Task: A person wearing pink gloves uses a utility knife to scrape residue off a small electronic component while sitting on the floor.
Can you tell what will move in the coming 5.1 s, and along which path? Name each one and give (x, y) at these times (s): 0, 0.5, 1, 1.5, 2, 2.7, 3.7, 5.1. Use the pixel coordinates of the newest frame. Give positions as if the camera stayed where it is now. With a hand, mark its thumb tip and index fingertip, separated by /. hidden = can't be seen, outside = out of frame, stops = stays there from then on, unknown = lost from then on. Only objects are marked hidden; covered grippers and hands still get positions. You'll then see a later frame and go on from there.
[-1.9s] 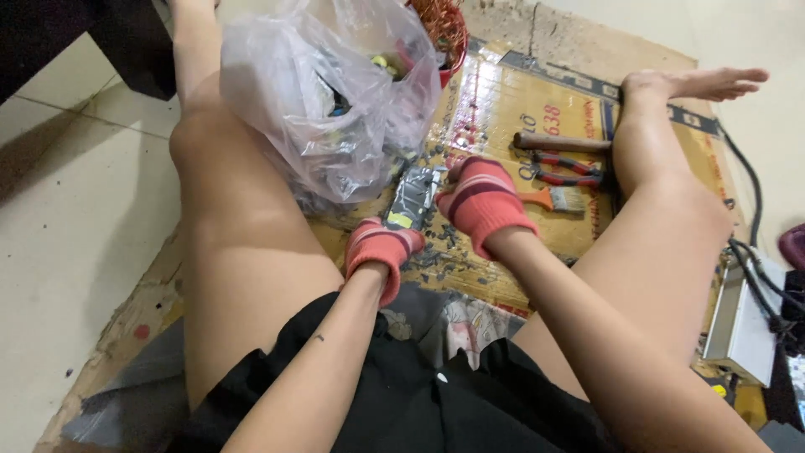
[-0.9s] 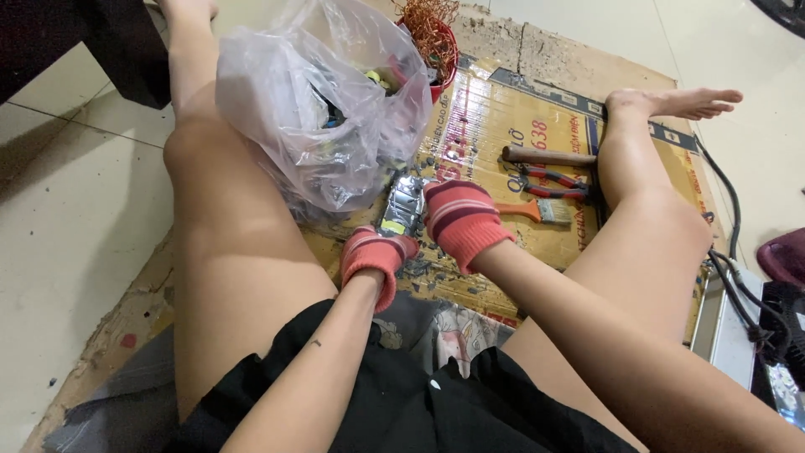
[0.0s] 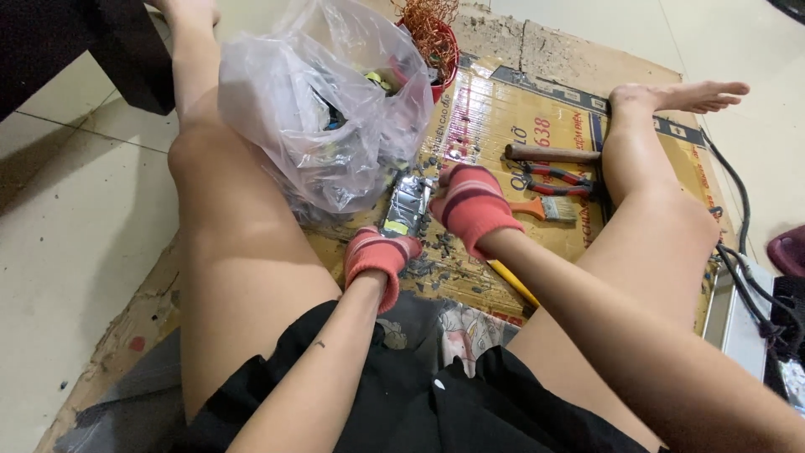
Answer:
thin metal scraping tool: (435, 185) (458, 192) (457, 193) (447, 188) (444, 184) hidden (444, 203) (449, 216)
right hand: (434, 201)/(439, 194) (466, 182)/(460, 192) (475, 207)/(479, 204) (446, 218)/(449, 204) (444, 194)/(449, 187) (440, 184)/(447, 181) (458, 194)/(461, 206) (464, 213)/(461, 206)

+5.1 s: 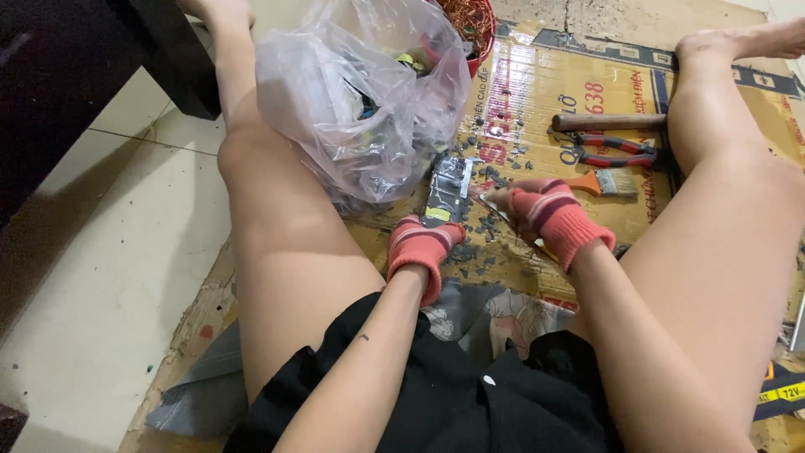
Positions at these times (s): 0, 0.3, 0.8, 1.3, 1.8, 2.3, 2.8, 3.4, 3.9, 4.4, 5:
thin metal scraping tool: (493, 196) (502, 192) (501, 190) (488, 184) (485, 180) (485, 193) (476, 185) (499, 202) (494, 196) (502, 189) (496, 205)
right hand: (509, 192)/(505, 186) (506, 202)/(507, 189) (500, 211)/(503, 203) (495, 207)/(489, 199) (491, 217)/(483, 213) (490, 206)/(483, 198) (477, 192)/(477, 180) (500, 212)/(503, 207) (493, 203)/(494, 192) (507, 199)/(512, 190) (504, 218)/(502, 210)

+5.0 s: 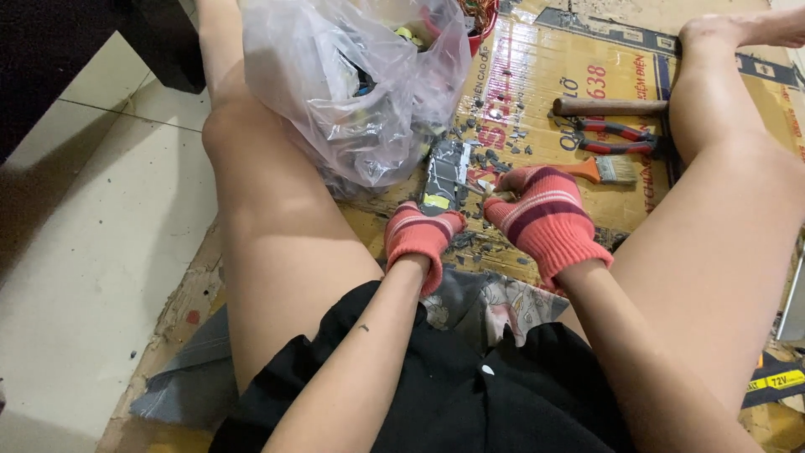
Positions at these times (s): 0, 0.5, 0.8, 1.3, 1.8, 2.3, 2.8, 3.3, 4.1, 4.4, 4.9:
small dark electronic component with yellow label: (445, 177) (441, 178) (458, 181) (467, 203) (466, 204) (466, 208) (466, 204) (459, 200) (451, 190) (451, 187) (453, 183)
thin metal scraping tool: (491, 193) (470, 171) (497, 181) (509, 239) (513, 240) (524, 244) (511, 242) (492, 229) (468, 205) (487, 191) (511, 175)
left hand: (453, 222)/(423, 223) (451, 236)/(413, 212) (449, 236)/(420, 207) (438, 219)/(428, 215) (425, 209)/(421, 224) (427, 221)/(417, 221) (442, 249)/(419, 219) (444, 223)/(421, 219) (425, 193)/(425, 217) (432, 209)/(419, 221) (446, 231)/(415, 209)
right hand: (499, 206)/(496, 198) (465, 182)/(468, 170) (501, 197)/(498, 177) (517, 258)/(515, 239) (515, 260)/(516, 243) (518, 256)/(520, 238) (506, 266)/(509, 240) (487, 253)/(492, 240) (469, 209)/(478, 194) (478, 197)/(489, 183) (531, 180)/(526, 184)

